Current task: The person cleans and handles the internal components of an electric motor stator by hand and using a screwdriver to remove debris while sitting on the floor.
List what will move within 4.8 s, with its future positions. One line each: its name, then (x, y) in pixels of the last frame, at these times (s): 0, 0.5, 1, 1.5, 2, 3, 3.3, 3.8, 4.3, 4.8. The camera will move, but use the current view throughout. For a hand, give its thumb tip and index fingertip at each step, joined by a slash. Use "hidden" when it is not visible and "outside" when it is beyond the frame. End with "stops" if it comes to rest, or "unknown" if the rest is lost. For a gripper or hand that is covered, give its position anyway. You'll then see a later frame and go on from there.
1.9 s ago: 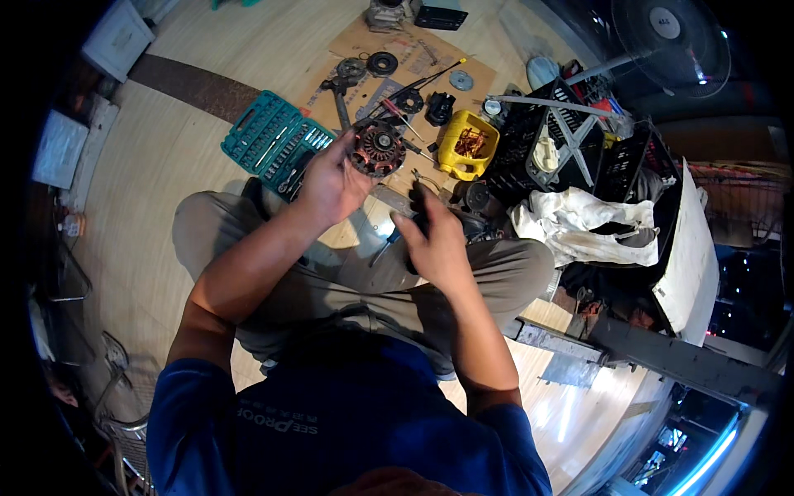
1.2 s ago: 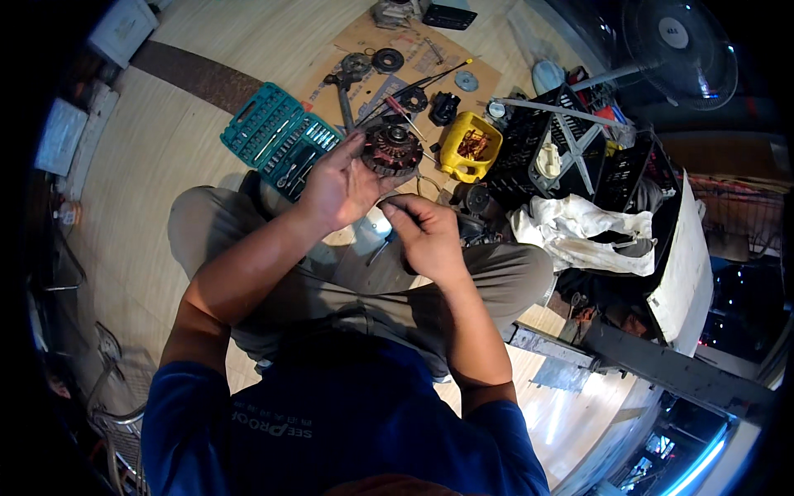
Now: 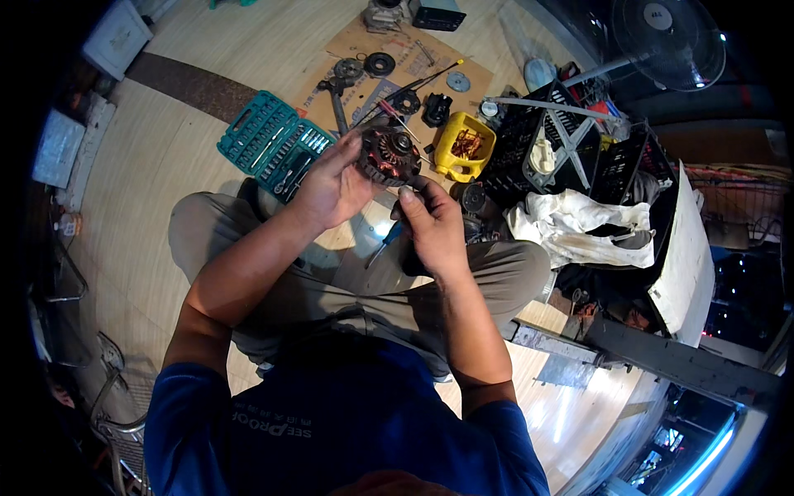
round motor stator with copper windings: (390, 155) (373, 156) (397, 160) (397, 160) (392, 162) (400, 168) (405, 180) (408, 180) (400, 160) (396, 173)
left hand: (354, 135)/(390, 125) (349, 143)/(378, 120) (364, 150)/(390, 127) (361, 143)/(388, 142) (361, 142)/(379, 140) (379, 193)/(391, 140) (385, 205)/(396, 152) (389, 203)/(408, 157) (385, 187)/(402, 143) (386, 186)/(401, 156)
right hand: (401, 192)/(398, 186) (372, 219)/(374, 214) (412, 183)/(396, 191) (421, 174)/(405, 185) (414, 182)/(412, 194) (425, 213)/(422, 209) (429, 188)/(411, 192) (441, 184)/(422, 196) (406, 246)/(405, 241) (489, 216)/(490, 220)

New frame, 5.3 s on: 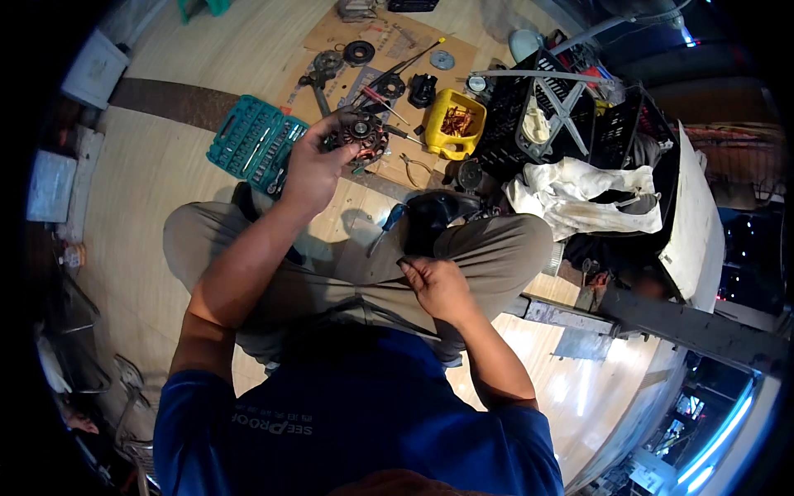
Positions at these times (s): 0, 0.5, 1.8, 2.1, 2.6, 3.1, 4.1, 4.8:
round motor stator with copper windings: (359, 138) (350, 129) (379, 178) (379, 168) (375, 164) (358, 135) (340, 126) (285, 98)
left hand: (355, 145)/(355, 118) (341, 136)/(341, 109) (363, 193)/(379, 165) (366, 180)/(379, 153) (363, 178)/(374, 147) (351, 145)/(354, 116) (337, 130)/(335, 103) (279, 104)/(281, 91)
right hand: (399, 272)/(402, 270) (468, 297)/(469, 293) (413, 206)/(404, 210) (416, 216)/(408, 219) (461, 196)/(460, 201) (387, 311)/(379, 300) (489, 378)/(487, 377) (501, 453)/(502, 455)

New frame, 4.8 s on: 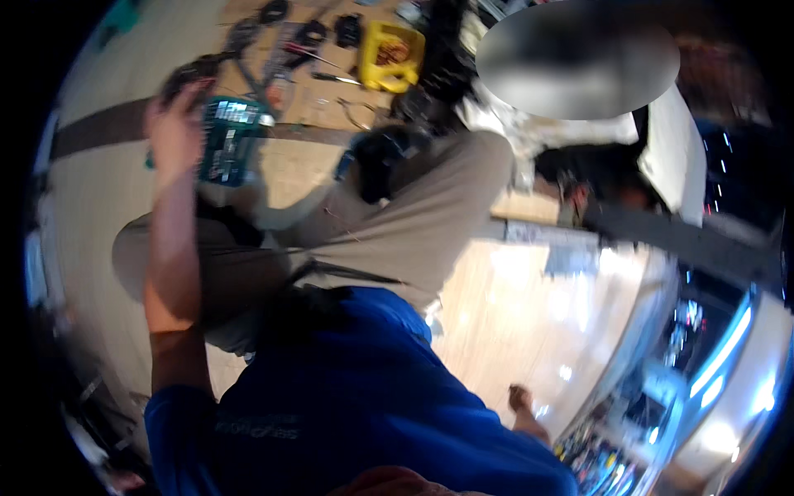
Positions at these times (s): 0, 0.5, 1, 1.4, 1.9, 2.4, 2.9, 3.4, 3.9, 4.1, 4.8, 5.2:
round motor stator with copper windings: (190, 82) (156, 81) (228, 77) (266, 98) (266, 107) (257, 94) (232, 87) (274, 116) (226, 79) (238, 82) (255, 94) (270, 103)
left hand: (185, 90)/(185, 77) (147, 83)/(151, 68) (221, 98)/(219, 65) (256, 117)/(252, 75) (261, 129)/(262, 95) (247, 115)/(246, 79) (232, 94)/(226, 74) (270, 127)/(277, 92) (220, 87)/(217, 63) (232, 95)/(226, 66) (255, 111)/(247, 77) (264, 127)/(264, 92)
right hand: (509, 385)/(511, 387) (565, 435)/(561, 444) (524, 331)/(525, 316) (288, 150)/(282, 148) (358, 112)/(369, 114) (355, 141)/(359, 143) (337, 273)/(337, 267) (535, 193)/(534, 186) (499, 334)/(500, 336) (458, 378)/(465, 368) (281, 133)/(276, 143) (357, 91)/(363, 91)

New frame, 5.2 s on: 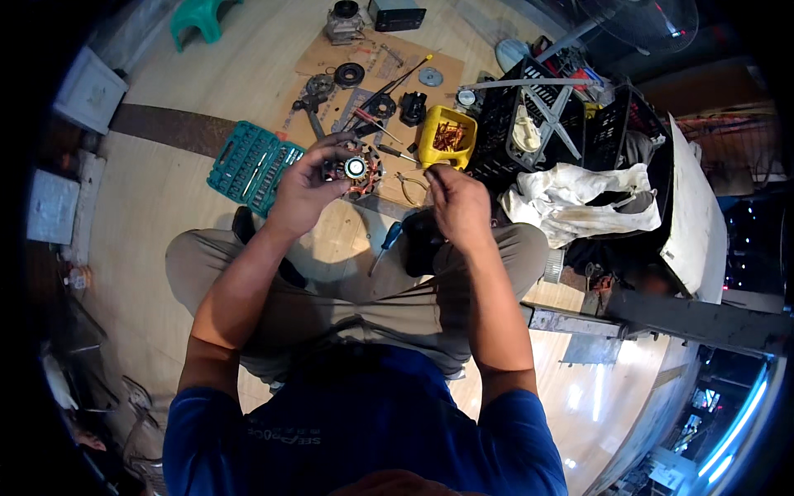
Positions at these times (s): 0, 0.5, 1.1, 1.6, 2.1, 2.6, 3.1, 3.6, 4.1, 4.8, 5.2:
round motor stator with copper windings: (354, 169) (342, 154) (322, 139) (342, 149) (365, 170) (351, 165) (344, 157) (344, 167) (304, 133) (345, 152) (350, 161)
left hand: (344, 188)/(350, 158) (334, 167)/(335, 135) (322, 150)/(316, 122) (338, 164)/(337, 135) (357, 186)/(362, 155) (347, 181)/(347, 151) (345, 165)/(344, 141) (336, 178)/(345, 148) (303, 135)/(302, 114) (342, 167)/(342, 139) (347, 174)/(345, 144)
right hand: (428, 176)/(432, 176) (410, 238)/(408, 234) (447, 348)/(450, 343) (471, 450)/(473, 438) (392, 207)/(387, 204) (360, 214)/(359, 221) (411, 252)/(404, 243) (469, 184)/(471, 183) (515, 355)/(517, 354) (517, 358)/(520, 354) (368, 204)/(367, 209)

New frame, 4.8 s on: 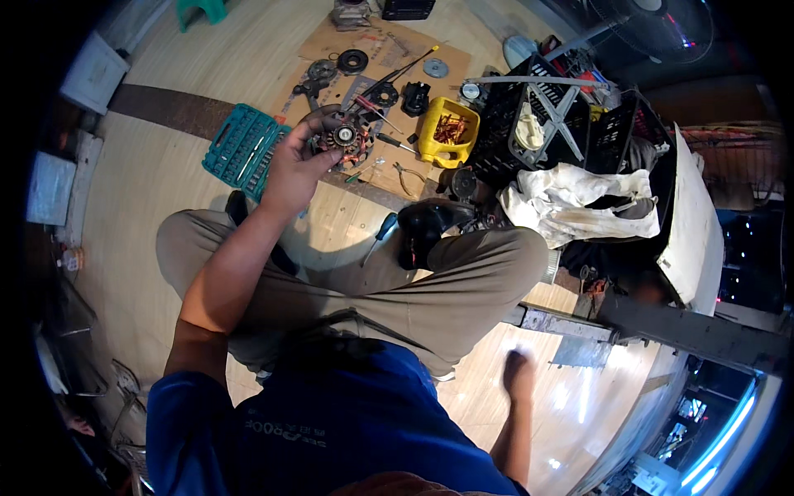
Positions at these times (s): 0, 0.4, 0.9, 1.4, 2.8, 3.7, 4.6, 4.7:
round motor stator with copper windings: (342, 139) (347, 148) (338, 148) (334, 143) (304, 117) (334, 133) (323, 135) (324, 133)
left hand: (339, 154)/(340, 125) (343, 161)/(343, 130) (335, 161)/(333, 131) (335, 154)/(334, 128) (301, 121)/(300, 101) (327, 147)/(327, 115) (326, 142)/(322, 114) (324, 143)/(320, 114)
right hand: (507, 358)/(510, 354) (364, 193)/(362, 199) (347, 210)/(352, 210) (408, 230)/(412, 234) (508, 416)/(510, 419) (452, 218)/(455, 202) (357, 267)/(355, 261) (356, 264)/(355, 259)

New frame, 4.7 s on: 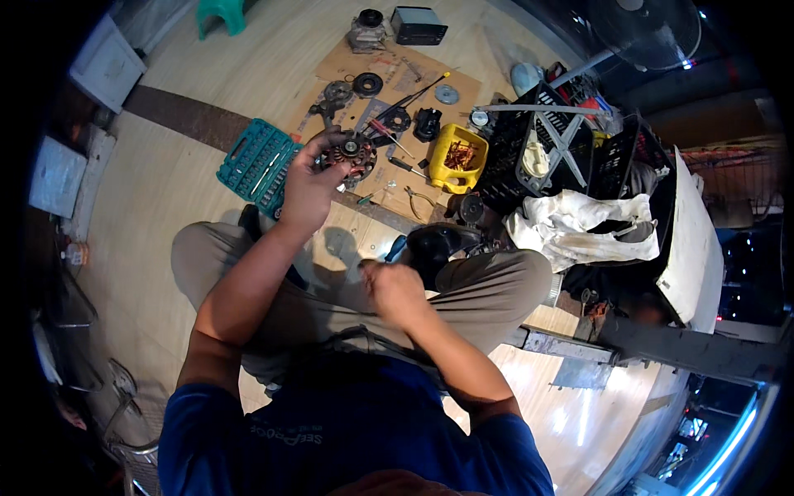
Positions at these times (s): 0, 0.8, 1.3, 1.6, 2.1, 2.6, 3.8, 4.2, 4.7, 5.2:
round motor stator with copper windings: (349, 156) (328, 139) (344, 160) (311, 129) (314, 131) (310, 128) (357, 167) (358, 169) (360, 183) (358, 188)
left hand: (348, 165)/(345, 138) (324, 140)/(325, 122) (341, 172)/(351, 146) (310, 134)/(307, 116) (316, 137)/(310, 118) (310, 133)/(304, 113) (348, 184)/(352, 152) (345, 180)/(349, 142) (347, 197)/(358, 164) (355, 201)/(361, 169)
right hand: (371, 282)/(370, 278) (400, 316)/(395, 310) (561, 239)/(558, 236) (456, 362)/(454, 363) (461, 419)/(458, 419) (469, 465)/(467, 462) (412, 180)/(413, 175) (419, 203)/(418, 197) (410, 230)/(411, 215) (402, 208)/(400, 205)

